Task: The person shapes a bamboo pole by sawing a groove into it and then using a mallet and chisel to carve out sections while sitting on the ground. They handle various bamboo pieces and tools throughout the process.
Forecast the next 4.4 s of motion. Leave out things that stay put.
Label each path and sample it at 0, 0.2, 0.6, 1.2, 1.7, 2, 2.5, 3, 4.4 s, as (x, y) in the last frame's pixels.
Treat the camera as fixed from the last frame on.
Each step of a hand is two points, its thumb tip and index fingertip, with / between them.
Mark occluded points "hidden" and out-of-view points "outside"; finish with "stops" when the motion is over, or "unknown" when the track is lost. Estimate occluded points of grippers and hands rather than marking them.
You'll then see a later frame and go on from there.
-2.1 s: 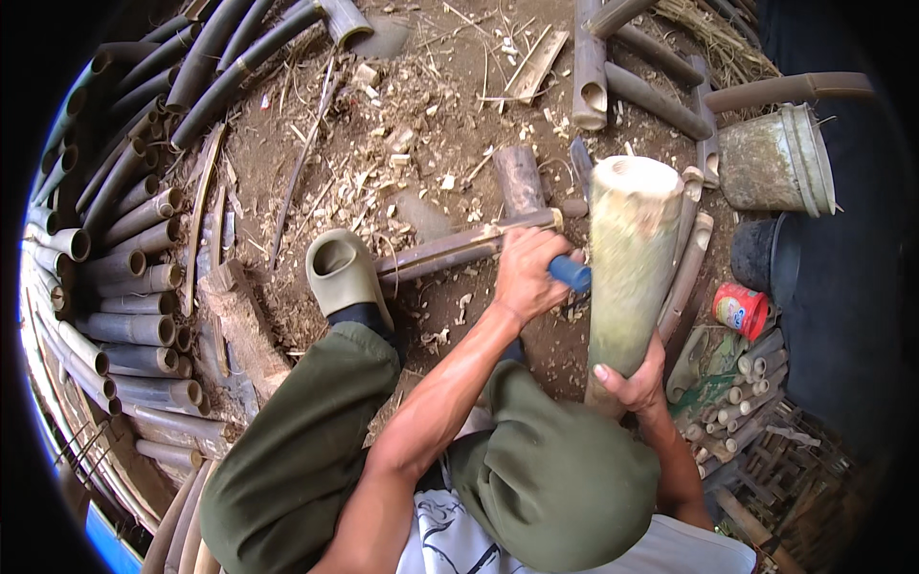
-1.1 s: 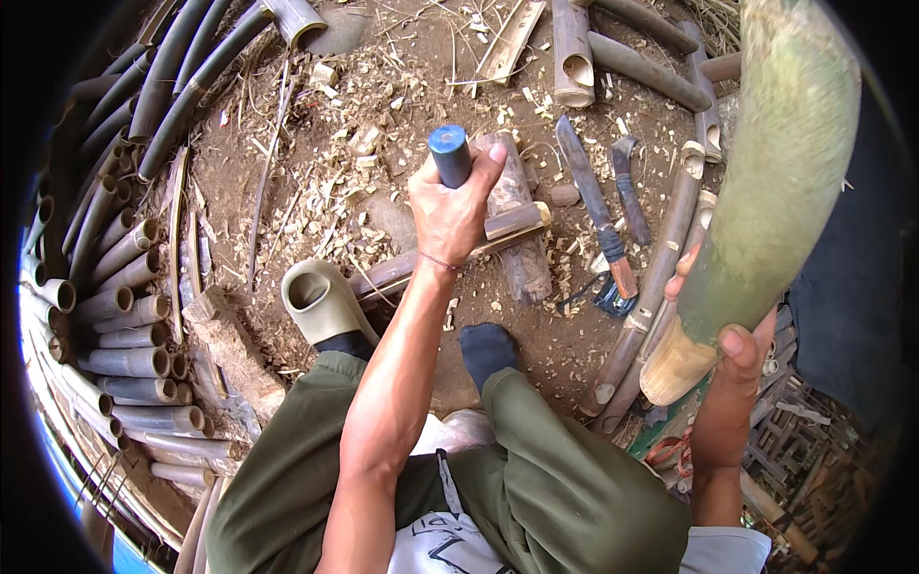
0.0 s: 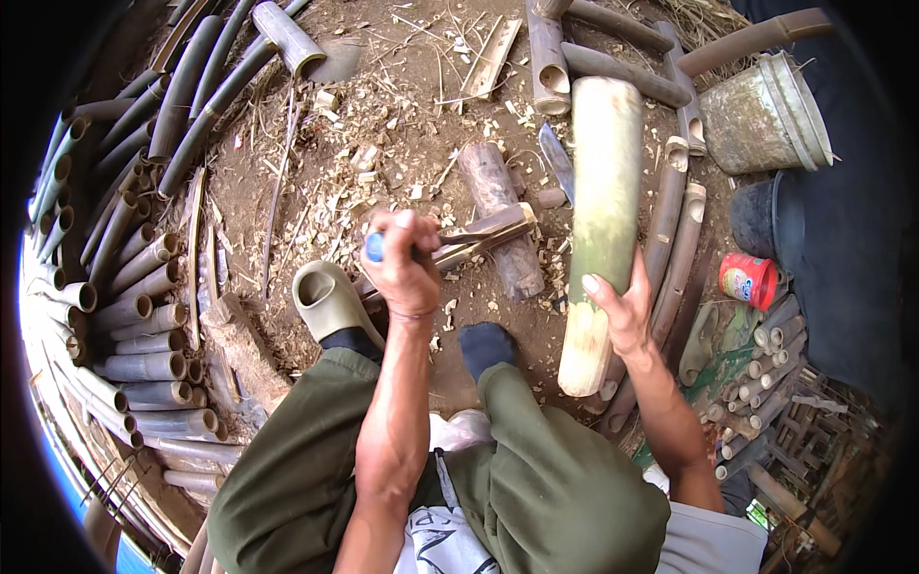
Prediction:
pale green bamboo mallet: (603, 230) (590, 266) (621, 271) (569, 257) (553, 249) stops
blue-handled chisel: (391, 248) (417, 261) (408, 261) (493, 287) (750, 249) (759, 331) (516, 452) (523, 463) (432, 339)
grooved brown bamboo pole: (448, 250) (448, 250) (448, 250) (448, 250) (411, 273) (451, 265) (446, 375) (461, 357) (454, 352)
left hand: (402, 215)/(409, 238) (440, 230)/(437, 240) (437, 232)/(440, 248) (501, 292)/(525, 263) (444, 262)/(436, 222) (433, 342)/(411, 324) (423, 380)/(480, 384) (451, 379)/(495, 375) (447, 381)/(487, 365)
right hand: (592, 279)/(609, 226) (552, 325)/(578, 272) (581, 316)/(607, 280) (568, 297)/(597, 266) (767, 271)/(744, 252) (743, 417)/(758, 349) (555, 503)/(549, 466) (546, 507)/(544, 473) (457, 375)/(457, 346)

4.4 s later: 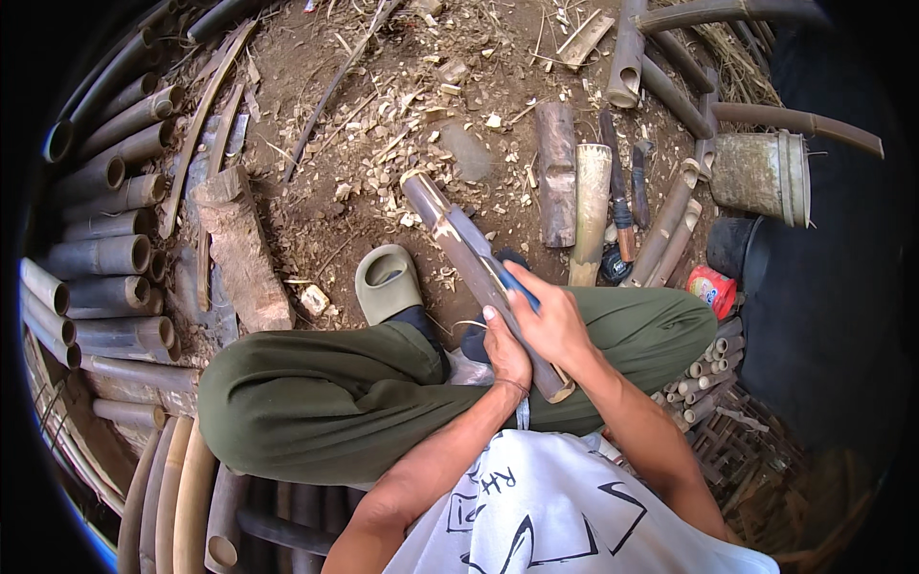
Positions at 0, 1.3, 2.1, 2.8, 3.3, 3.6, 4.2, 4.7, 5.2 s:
blue-handled chisel: (492, 263) (578, 386) (501, 295) (491, 279) (480, 261) (486, 265) (478, 221) (516, 92) (582, 340)
grooved brown bamboo pole: (485, 284) (487, 290) (484, 286) (482, 285) (483, 285) (485, 285) (491, 291) (586, 268) (495, 296)
left hand: (484, 310)/(514, 302) (472, 304)/(526, 315) (481, 305)/(514, 298) (483, 309)/(512, 300) (482, 306)/(508, 294) (484, 305)/(509, 292) (477, 298)/(512, 302) (454, 260)/(421, 235) (465, 284)/(508, 295)
right hand: (516, 301)/(514, 275) (602, 420)/(595, 392) (538, 330)/(526, 294) (521, 309)/(511, 273) (503, 297)/(496, 260) (509, 298)/(500, 260) (490, 232)/(480, 205) (549, 300)/(529, 205) (599, 387)/(600, 348)

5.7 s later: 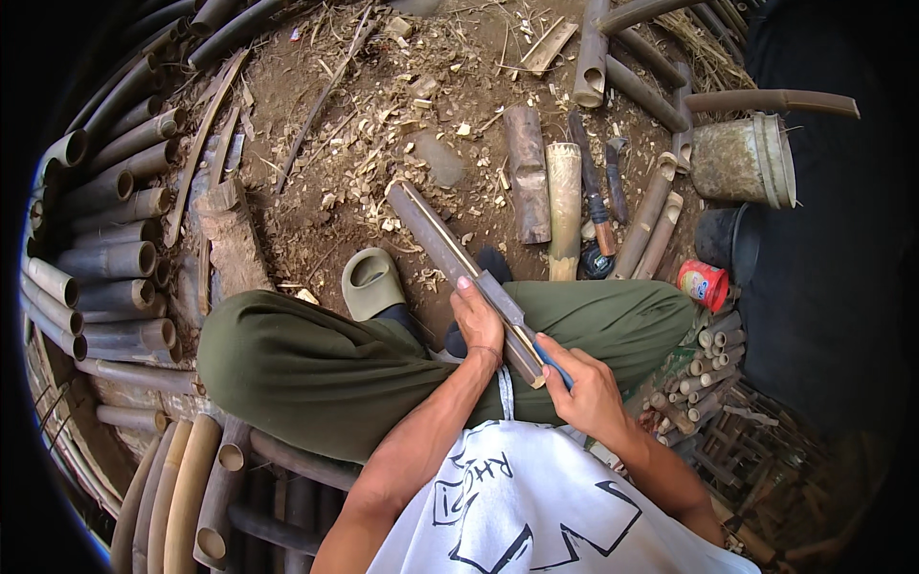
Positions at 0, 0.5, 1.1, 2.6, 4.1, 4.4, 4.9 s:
blue-handled chisel: (527, 333) (452, 238) (467, 255) (510, 332) (516, 334) (475, 282) (431, 230)
left hand: (459, 280)/(476, 288) (458, 278)/(478, 284) (460, 281)/(477, 288) (440, 280)/(482, 286) stops
right hand: (551, 372)/(544, 339) (481, 270)/(477, 244) (491, 280)/(484, 255) (535, 362)/(525, 331) (543, 365)/(534, 332) (498, 305)/(489, 275) (442, 244)/(437, 223)

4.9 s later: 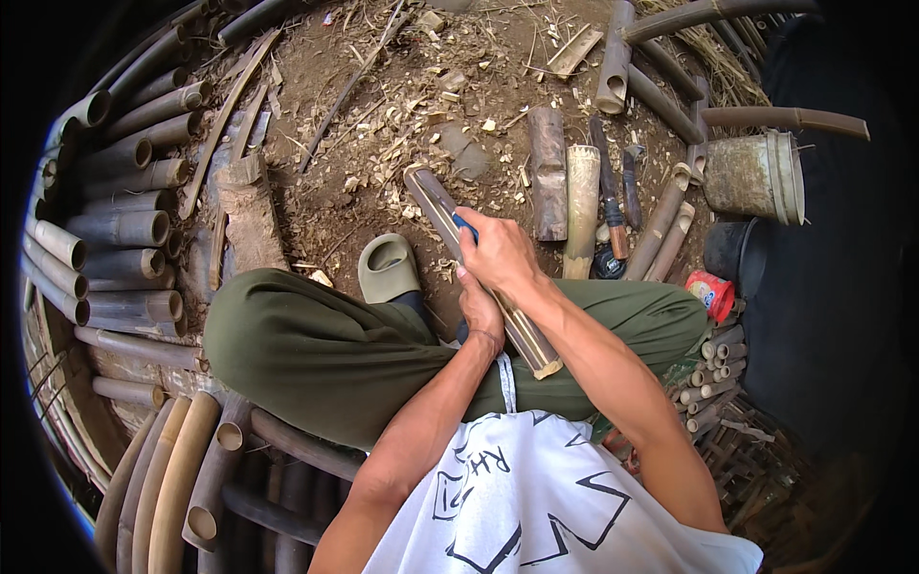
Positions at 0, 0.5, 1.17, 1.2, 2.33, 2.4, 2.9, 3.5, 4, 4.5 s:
blue-handled chisel: (455, 218) (569, 177) hidden hidden hidden hidden (596, 356) stops
grooved brown bamboo pole: (482, 271) (478, 258) (470, 181) (472, 180) (480, 184) stops
machete with wrapped handle: (609, 188) (609, 188) (609, 188) (609, 188) (653, 158) (660, 160) (756, 273) (670, 313) (643, 305) (655, 312)
wide split bamboo slat: (574, 52) (574, 52) (574, 52) (574, 52) (513, 39) (489, 36) (594, 130) (606, 206) stops
left hand: (453, 267)/(485, 267) (444, 223)/(474, 230) (481, 167)/(480, 195) (488, 170)/(482, 203) (482, 40)/(475, 45) (458, 36)/(451, 37) (592, 119)/(608, 100) (596, 246)/(611, 224) (598, 250)/(606, 233) (601, 248)/(607, 208)
right hand: (465, 233)/(461, 213) (622, 211)/(605, 188) (554, 355)/(562, 348) (551, 358)/(560, 350) (605, 258)/(621, 238) (607, 251)/(622, 235) (644, 311)/(646, 292) (610, 374)/(629, 350) (596, 382)/(623, 356) (604, 368)/(619, 352)

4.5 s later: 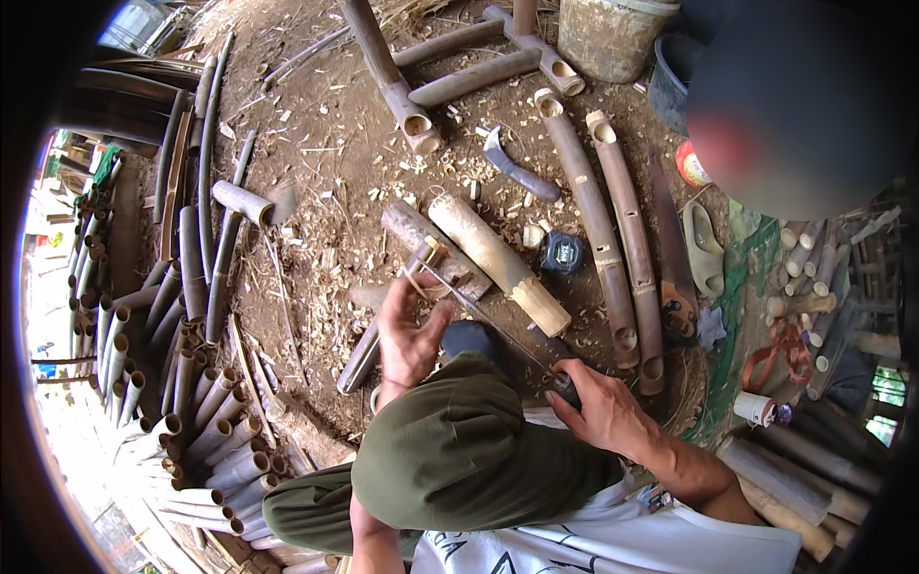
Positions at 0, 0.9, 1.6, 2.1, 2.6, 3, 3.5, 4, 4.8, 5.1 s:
machete with wrapped handle: (505, 333) (536, 290) (497, 275) (512, 265) (506, 271) (508, 333) (540, 264) (536, 171) (394, 321) (482, 111)
wide split bamboo slat: (415, 277) (459, 227) (410, 195) (404, 228) (399, 260) (396, 284) (392, 319) stops
thin bamboo strip: hidden hidden hidden hidden hidden (338, 253) (426, 308) (478, 298) (376, 289) (397, 330)
left hand: (445, 308)/(423, 274) (546, 227)/(499, 234) (448, 211)/(430, 200) (453, 193)/(438, 205) (448, 190)/(433, 203) (273, 252)/(281, 249) (306, 303)/(328, 307) (442, 348)/(454, 349) (388, 351)/(393, 320) (410, 399)/(424, 367)
right hand: (554, 397)/(563, 369) (562, 346)/(572, 325) (526, 328)/(538, 307) (546, 303)/(561, 289) (546, 298)/(560, 286) (543, 365)/(556, 350) (545, 336)/(540, 323) (525, 235)/(530, 225) (424, 338)/(450, 292) (489, 164)/(516, 187)

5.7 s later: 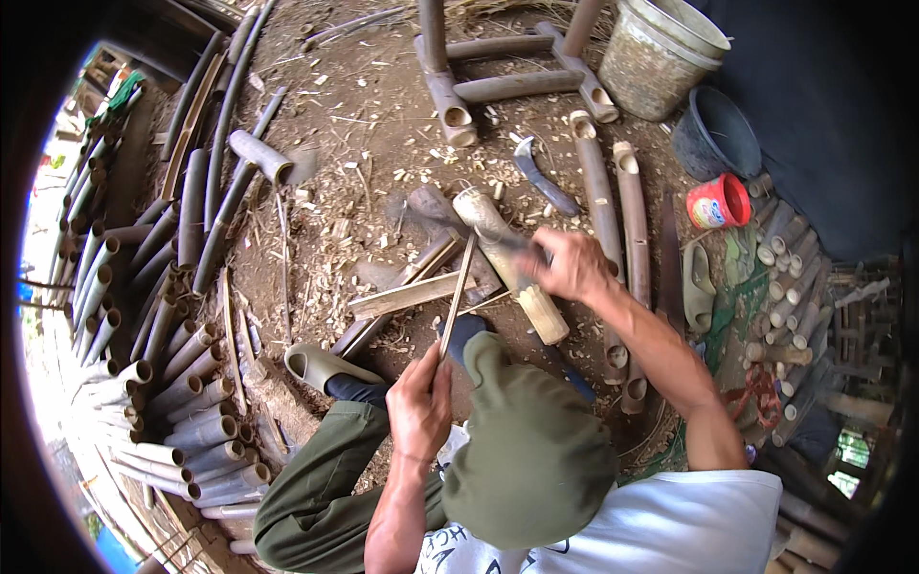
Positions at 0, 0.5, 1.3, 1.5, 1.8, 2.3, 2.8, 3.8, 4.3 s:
machete with wrapped handle: (495, 241) (504, 330) (516, 312) (530, 315) (513, 299) (541, 270) (582, 230) (568, 213) (487, 191)
thin bamboo strip: (458, 294) (353, 264) (443, 275) (443, 277) (446, 277) (474, 285) (481, 305) (420, 211) (451, 227)
left hand: (443, 375)/(435, 352) (351, 319)/(344, 308) (419, 285)/(413, 298) (420, 284)/(415, 294) (421, 285)/(416, 295) (443, 306)/(434, 307) (406, 307)/(362, 287) (428, 222)/(420, 202) (444, 235)/(445, 215)
right hand: (528, 241)/(550, 239) (526, 350)/(526, 334) (532, 359)/(544, 346) (536, 361)/(545, 342) (531, 350)/(543, 335) (540, 326)/(542, 313) (547, 275)/(549, 270) (559, 275)/(558, 259) (540, 291)/(525, 243)

